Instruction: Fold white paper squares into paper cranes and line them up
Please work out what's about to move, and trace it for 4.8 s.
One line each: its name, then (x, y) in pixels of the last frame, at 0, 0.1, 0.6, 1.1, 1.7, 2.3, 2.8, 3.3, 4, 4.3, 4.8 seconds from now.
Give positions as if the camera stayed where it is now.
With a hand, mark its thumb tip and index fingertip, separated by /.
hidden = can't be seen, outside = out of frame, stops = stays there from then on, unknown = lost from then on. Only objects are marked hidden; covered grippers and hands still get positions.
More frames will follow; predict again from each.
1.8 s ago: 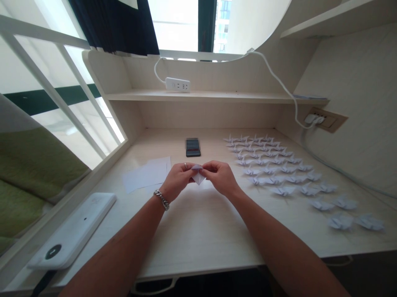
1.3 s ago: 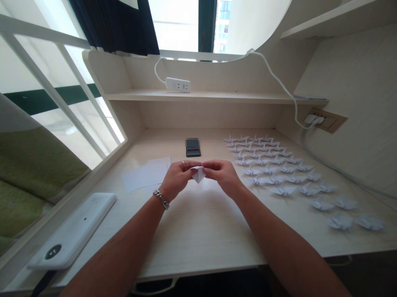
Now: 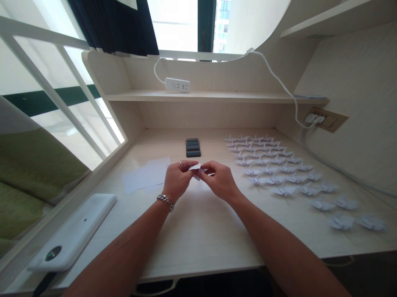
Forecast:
left hand: (199, 169)/(199, 163) (199, 170)/(199, 163) (199, 165)/(196, 161) (200, 169)/(198, 164) (200, 168)/(200, 165) (200, 167)/(199, 164) (204, 169)/(199, 166) (203, 167)/(203, 164) (201, 171)/(202, 164) (201, 173)/(202, 165) (205, 169)/(202, 170)

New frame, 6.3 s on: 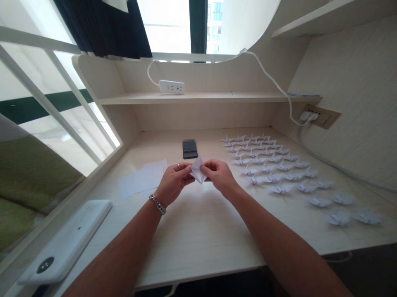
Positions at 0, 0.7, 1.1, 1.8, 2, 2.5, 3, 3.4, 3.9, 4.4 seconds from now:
partly folded white origami paper: (198, 170) (200, 171) (201, 172) (200, 171) (200, 171) (198, 173) (198, 178) (199, 186) stops
left hand: (196, 167)/(196, 168) (198, 169)/(199, 171) (200, 171)/(199, 172) (200, 170)/(200, 169) (200, 169)/(200, 169) (199, 170)/(197, 170) (202, 174)/(198, 176) (204, 182)/(198, 186) (204, 180)/(199, 183) (204, 185)/(199, 187)
right hand: (198, 167)/(201, 169) (198, 169)/(200, 172) (199, 170)/(201, 173) (199, 168)/(200, 170) (199, 168)/(199, 170) (197, 167)/(195, 170) (199, 169)/(199, 166) (200, 175)/(200, 167) (198, 175)/(199, 166) (199, 170)/(201, 169)

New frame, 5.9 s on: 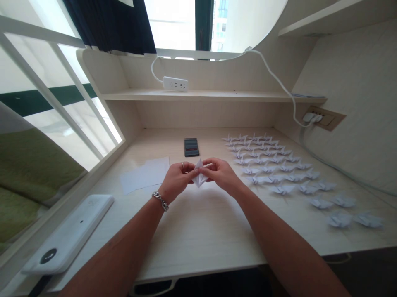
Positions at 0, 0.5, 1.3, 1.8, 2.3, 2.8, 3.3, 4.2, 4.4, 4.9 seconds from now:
partly folded white origami paper: (200, 173) (200, 171) (201, 167) (202, 166) (200, 169) (198, 172) (198, 173) (200, 171) (199, 167) (202, 168)
left hand: (203, 170)/(200, 172) (203, 168)/(199, 163) (206, 171)/(199, 165) (205, 168)/(200, 164) (202, 168)/(199, 163) (202, 168)/(199, 166) (202, 169)/(198, 167) (200, 169)/(198, 161) (206, 173)/(201, 168) (201, 167)/(199, 171)

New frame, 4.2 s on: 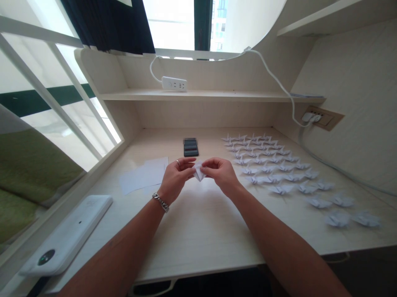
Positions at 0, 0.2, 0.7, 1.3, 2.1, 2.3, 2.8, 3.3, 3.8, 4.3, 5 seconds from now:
left hand: (199, 169)/(197, 161) (205, 173)/(200, 168) (200, 167)/(198, 171) (199, 169)/(197, 175) (198, 170)/(194, 172) (191, 159)/(189, 165) (199, 164)/(197, 161) stops
right hand: (198, 169)/(202, 166) (199, 165)/(205, 163) (198, 168)/(201, 165) (198, 168)/(201, 171) (198, 170)/(201, 172) (203, 163)/(203, 163) (200, 166)/(198, 160) (200, 167)/(197, 160) (200, 166)/(197, 160) (203, 168)/(195, 161) (203, 162)/(202, 158)

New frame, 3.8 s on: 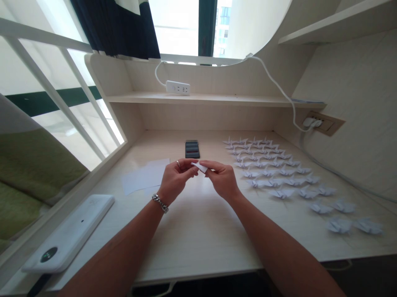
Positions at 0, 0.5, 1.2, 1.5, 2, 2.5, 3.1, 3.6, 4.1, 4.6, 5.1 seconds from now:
partly folded white origami paper: (200, 167) (199, 167) (201, 165) (200, 166) (197, 168) (195, 171) (196, 175) (197, 174) (196, 172) (199, 170) (199, 170)
left hand: (201, 168)/(199, 162) (196, 165)/(197, 161) (199, 166)/(198, 161) (197, 167)/(198, 161) (200, 172)/(197, 159) (200, 175)/(199, 169) (202, 175)/(202, 168) (200, 173)/(201, 168) (199, 172)/(197, 161) (197, 171)/(198, 163) (195, 174)/(201, 163)

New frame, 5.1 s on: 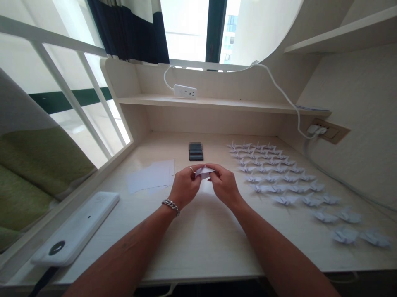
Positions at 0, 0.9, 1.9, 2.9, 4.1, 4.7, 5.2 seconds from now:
left hand: (199, 175)/(206, 166) (203, 167)/(199, 168) (208, 171)/(205, 170) (211, 174)/(208, 167) (210, 172)/(207, 165) (208, 173)/(207, 165) (207, 175)/(209, 167)
right hand: (212, 173)/(203, 166) (209, 164)/(205, 165) (203, 173)/(201, 164) (204, 169)/(203, 167) (206, 169)/(206, 167) (207, 170)/(209, 166) (209, 171)/(210, 168)

